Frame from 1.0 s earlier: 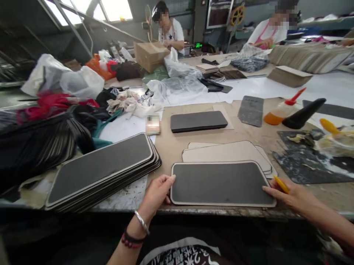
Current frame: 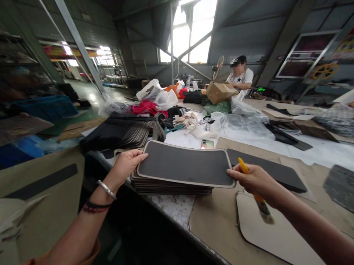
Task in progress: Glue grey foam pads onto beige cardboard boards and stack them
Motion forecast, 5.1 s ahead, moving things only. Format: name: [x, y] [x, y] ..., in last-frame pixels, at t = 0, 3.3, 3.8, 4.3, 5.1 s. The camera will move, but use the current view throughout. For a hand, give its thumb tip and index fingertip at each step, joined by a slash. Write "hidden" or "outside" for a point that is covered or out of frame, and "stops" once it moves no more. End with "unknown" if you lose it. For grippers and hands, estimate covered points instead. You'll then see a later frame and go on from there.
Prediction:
beige board with grey foam pad: [185, 165] hidden [203, 171] stops
beige cardboard board: [279, 232] hidden hidden outside [306, 264]

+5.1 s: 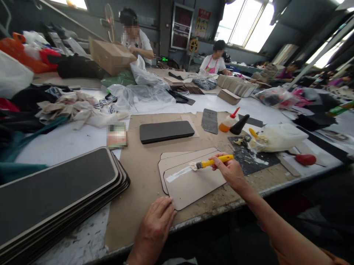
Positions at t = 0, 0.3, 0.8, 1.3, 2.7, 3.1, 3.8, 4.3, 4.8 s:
yellow-handled glue brush: [211, 163] [239, 155] [195, 176] [246, 165] [228, 189] [204, 197] [231, 155] [256, 172] [199, 217]
right hand: [213, 157]/[212, 160] [239, 150]/[238, 153] [196, 174]/[193, 174] [246, 162]/[245, 164] [230, 190]/[226, 186] [206, 197]/[202, 195] [234, 149]/[233, 152] [255, 171]/[253, 170] [202, 219]/[196, 216]

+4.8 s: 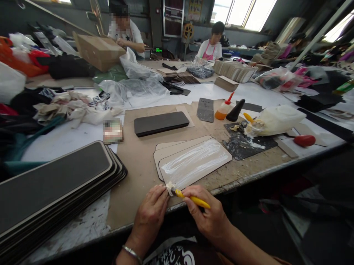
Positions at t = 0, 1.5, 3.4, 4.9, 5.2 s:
yellow-handled glue brush: [187, 197] [234, 155] [187, 114] [228, 149] [228, 148]
grey foam pad: [161, 121] [161, 121] [160, 107] [196, 163] [196, 163]
left hand: [166, 199]/[170, 191] [166, 199]/[172, 194] [163, 165]/[160, 156] [169, 176]/[166, 189] [167, 178]/[166, 189]
right hand: [190, 199]/[184, 196] [235, 153]/[233, 154] [185, 114]/[185, 115] [223, 149]/[225, 151] [221, 150]/[225, 153]

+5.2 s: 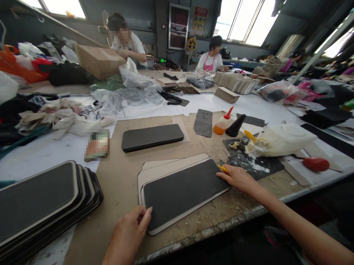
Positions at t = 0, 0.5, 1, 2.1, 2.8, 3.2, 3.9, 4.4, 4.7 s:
yellow-handled glue brush: [226, 171] [225, 170] [232, 174] [233, 200] [231, 199] [233, 200] [232, 199] [230, 198] [228, 197]
beige cardboard board: [185, 197] [186, 193] [185, 196] [169, 208] [168, 207] [172, 203] [171, 204] [169, 208] [171, 204]
grey foam pad: [185, 192] [187, 190] [185, 194] [170, 205] [170, 204] [173, 201] [172, 202] [169, 207] [171, 203]
left hand: [149, 209]/[145, 225] [148, 212]/[145, 226] [146, 214]/[142, 215] [125, 217]/[118, 226] [126, 215]/[118, 226] [123, 214]/[118, 226] [124, 216]/[117, 227] [121, 216]/[114, 225] [156, 216]/[155, 194]
right hand: [218, 173]/[223, 176] [217, 173]/[224, 177] [222, 175]/[227, 179] [211, 189]/[218, 196] stops

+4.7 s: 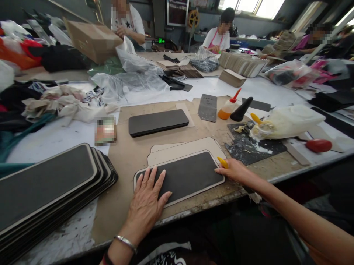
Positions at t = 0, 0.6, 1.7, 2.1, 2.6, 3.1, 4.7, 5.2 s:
yellow-handled glue brush: [232, 174] [237, 176] [191, 154] [108, 154] [106, 161] [155, 148] [173, 175] [303, 140]
beige cardboard board: [180, 180] [179, 182] [114, 172] outside [1, 209] [17, 195] stops
grey foam pad: [180, 180] [179, 181] [115, 169] outside [4, 205] [18, 193] stops
beige cardboard board: [183, 151] [183, 151] [183, 151] [183, 151] [183, 151] [183, 151] [188, 165] [186, 170]
right hand: [217, 169]/[224, 174] [216, 168]/[224, 173] [164, 147]/[176, 151] [74, 156]/[88, 156] [78, 164]/[89, 168] [131, 126]/[145, 143] [173, 176]/[170, 178] [296, 135]/[292, 135]

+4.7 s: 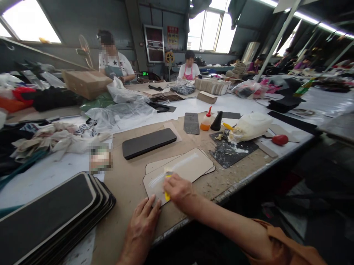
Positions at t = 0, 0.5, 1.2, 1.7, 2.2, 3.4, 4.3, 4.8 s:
yellow-handled glue brush: [167, 185] [254, 138] [233, 128] [250, 132] [198, 165] [164, 222] [211, 164] [203, 182]
beige cardboard board: [180, 174] [181, 178] [188, 165] [182, 184] [173, 188] [167, 193] [171, 194] [171, 188]
left hand: [156, 212]/[160, 202] [154, 218]/[161, 204] [150, 217]/[159, 201] [150, 238]/[161, 225] [153, 231]/[158, 222] [152, 234]/[155, 224] [150, 235]/[154, 227] [151, 233]/[155, 224]
right hand: [167, 187]/[165, 189] [248, 135]/[248, 135] [233, 131]/[233, 132] [249, 133]/[252, 137] [189, 165]/[189, 165] [166, 223]/[161, 221] [206, 165]/[206, 164] [201, 187]/[193, 184]

